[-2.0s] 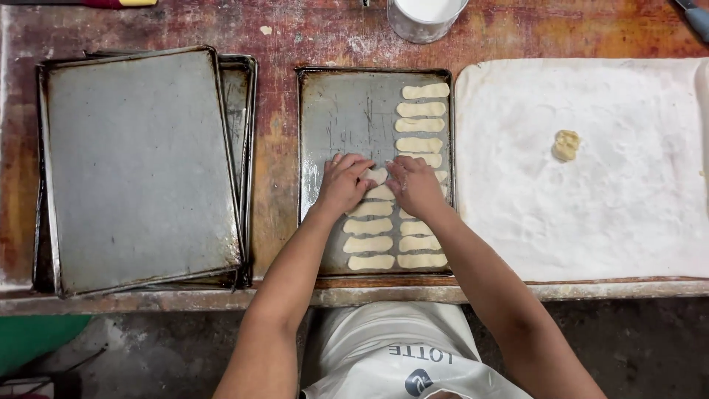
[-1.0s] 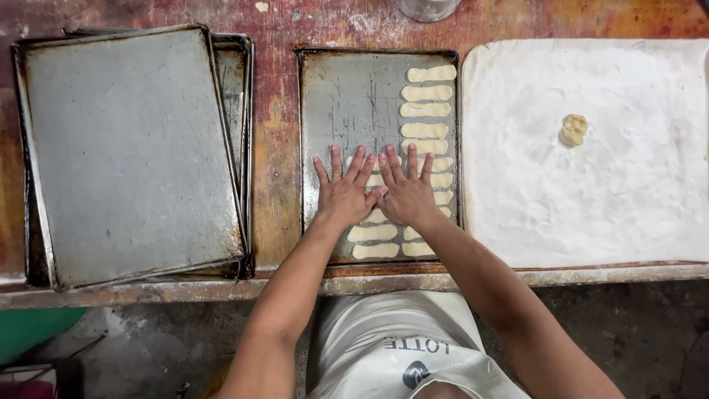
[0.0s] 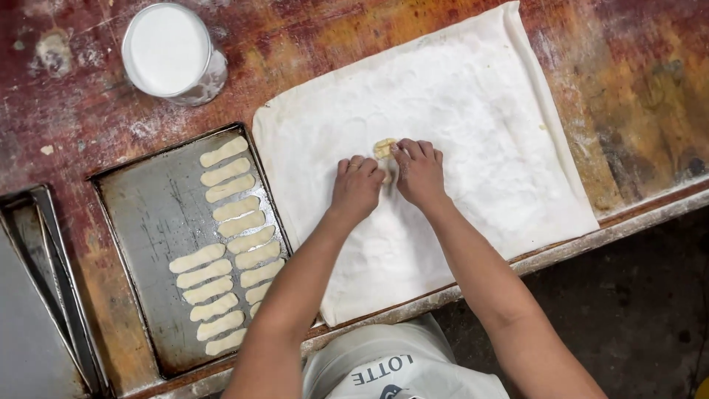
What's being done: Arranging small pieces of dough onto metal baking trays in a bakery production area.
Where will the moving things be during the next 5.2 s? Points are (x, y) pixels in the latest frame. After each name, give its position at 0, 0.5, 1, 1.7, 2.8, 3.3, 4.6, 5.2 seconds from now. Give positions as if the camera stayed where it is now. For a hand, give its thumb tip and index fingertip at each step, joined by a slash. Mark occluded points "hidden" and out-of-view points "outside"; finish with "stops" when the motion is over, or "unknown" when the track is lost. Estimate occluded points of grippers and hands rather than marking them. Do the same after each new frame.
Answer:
small dough strip: (387, 168) (224, 226) (205, 238) (188, 246) (194, 244) stops
small dough strip: (384, 147) (384, 147) (384, 147) (384, 147) (397, 151) (289, 188) (184, 225) (191, 226)
left hand: (381, 181)/(378, 179) (228, 236)/(219, 218) (201, 244)/(202, 237) (193, 265)/(184, 235) (398, 161)/(397, 156) (290, 196)/(290, 188) (191, 253)/(178, 220) (181, 254)/(163, 224)
right hand: (401, 165)/(392, 155) (306, 203)/(297, 194) (207, 242)/(211, 234) (199, 268)/(190, 239) (409, 193)/(411, 179) (332, 200)/(332, 188) (197, 251)/(188, 221) (231, 266)/(224, 234)

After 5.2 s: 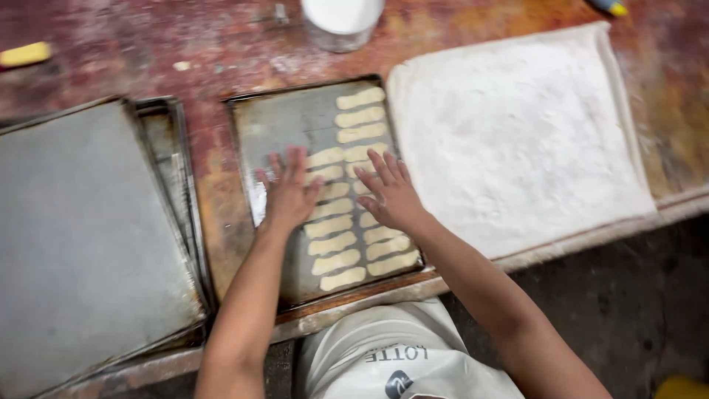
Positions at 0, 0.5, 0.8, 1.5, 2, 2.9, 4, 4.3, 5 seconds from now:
left hand: (321, 181)/(302, 151) (444, 184)/(438, 164) (469, 172)/(448, 147) (515, 120)/(504, 100) (501, 231)/(496, 207) (471, 239)/(451, 224) outside outside unknown
right hand: (360, 202)/(357, 170) (485, 179)/(486, 158) (496, 200)/(486, 176) (550, 123)/(548, 99) (561, 200)/(558, 179) (476, 222)/(476, 216) outside outside outside

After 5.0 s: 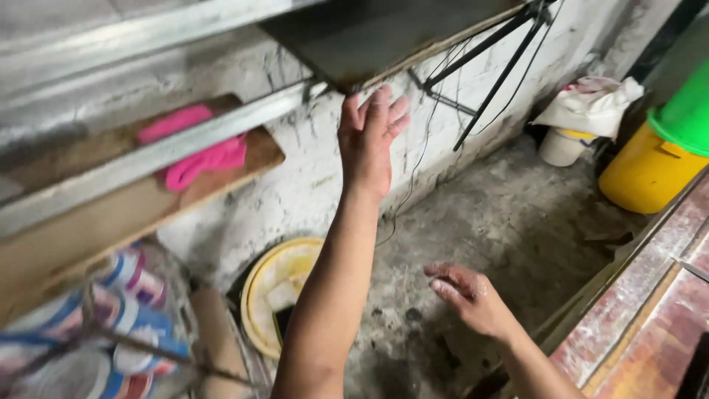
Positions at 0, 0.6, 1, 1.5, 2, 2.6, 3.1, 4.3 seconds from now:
shiny metal baking tray: (388, 31) (386, 22) (400, 45) (529, 173) outside hidden hidden hidden
left hand: (379, 95)/(363, 82) (353, 53)/(352, 58) (376, 101)/(370, 90) (449, 195)/(454, 210) outside unknown
right hand: (433, 285)/(428, 275) (454, 13)/(415, 34) (453, 62)/(440, 64) (693, 278)/(683, 263) unknown

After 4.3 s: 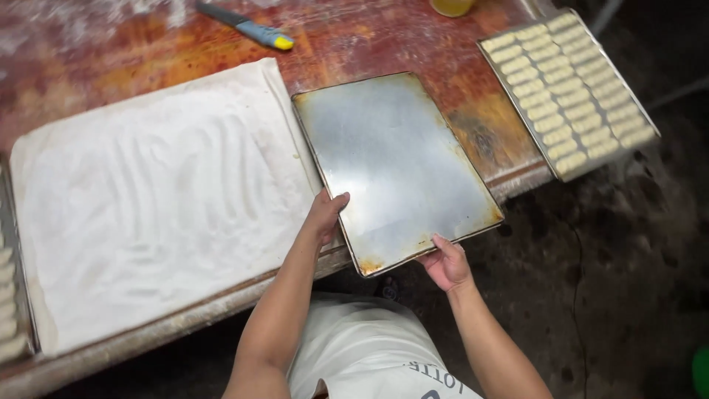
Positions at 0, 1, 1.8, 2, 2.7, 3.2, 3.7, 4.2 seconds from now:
shiny metal baking tray: (395, 170) (406, 138) (192, 212) (57, 323) outside outside outside outside
left hand: (341, 197)/(339, 190) (352, 224)/(345, 222) (327, 293)/(327, 280) outside/(180, 390) outside outside outside outside
right hand: (432, 237)/(427, 232) (435, 227)/(437, 216) (326, 311)/(318, 295) (253, 363)/(202, 394) outside outside outside outside

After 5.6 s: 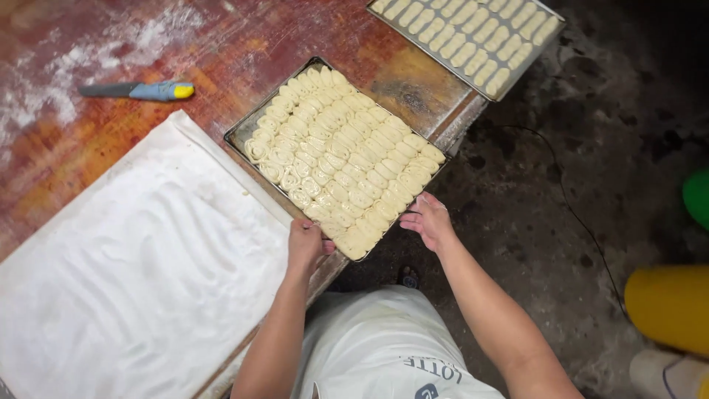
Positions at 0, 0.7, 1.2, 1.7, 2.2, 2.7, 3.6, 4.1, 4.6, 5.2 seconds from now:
dark greased baking tray: (336, 158) (385, 148) (325, 176) (318, 194) (165, 293) (30, 242) (107, 285) (82, 295) outside (277, 24)
batch of coiled dough pieces: (341, 158) (391, 148) (328, 176) (319, 192) (169, 290) hidden hidden hidden (137, 273) (137, 273)
left hand: (315, 228)/(314, 224) (317, 148)/(308, 141) (225, 239)/(226, 237) (220, 267)/(228, 265) outside/(87, 398) outside (24, 376)/(49, 371) (10, 378)/(32, 378) outside (197, 164)/(166, 154)
right hand: (421, 198)/(418, 193) (461, 176)/(458, 171) (403, 129)/(395, 124) (394, 138)/(388, 136) (226, 201)/(226, 203) (118, 142)/(114, 139) (200, 220)/(191, 202) (60, 287)/(33, 253) (168, 279)/(106, 260) (331, 33)/outside

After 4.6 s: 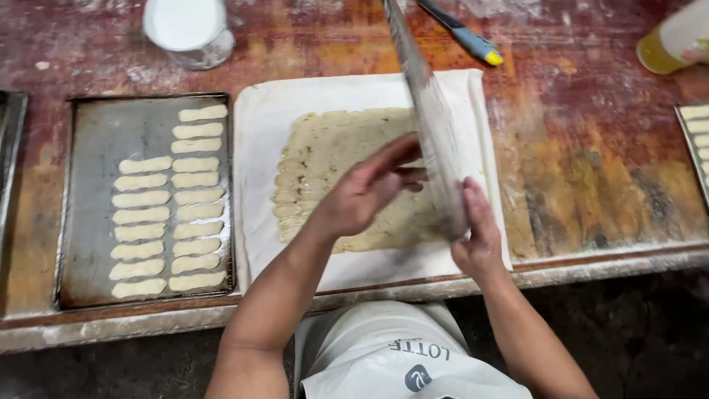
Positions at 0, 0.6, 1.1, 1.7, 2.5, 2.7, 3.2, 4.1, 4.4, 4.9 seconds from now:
dark greased baking tray: (427, 116) outside (562, 172) (564, 166) stops
small oily dough piece: hidden hidden (443, 232) (442, 227) (488, 242) (541, 238) (528, 244) (536, 249) (547, 247) (547, 247)
small oily dough piece: hidden hidden hidden hidden (454, 226) (454, 226) (454, 226) (454, 226) (446, 225) (538, 227)
left hand: (398, 178)/(417, 136) (506, 148)/(487, 121) (503, 218)/(490, 223) (471, 227)/(469, 221) (497, 250)/(488, 246) (545, 246)/(542, 233) (535, 249)/(530, 244) (509, 251)/(501, 231) (446, 237)/(443, 222) (531, 231)/(529, 214)
right hand: (462, 230)/(468, 190) outside (626, 158)/(621, 155) (581, 177)/(584, 166) (503, 246)/(499, 242) (560, 243)/(552, 230) (544, 248)/(545, 246) (537, 251)/(534, 231) (450, 233)/(446, 224) (546, 229)/(541, 215)

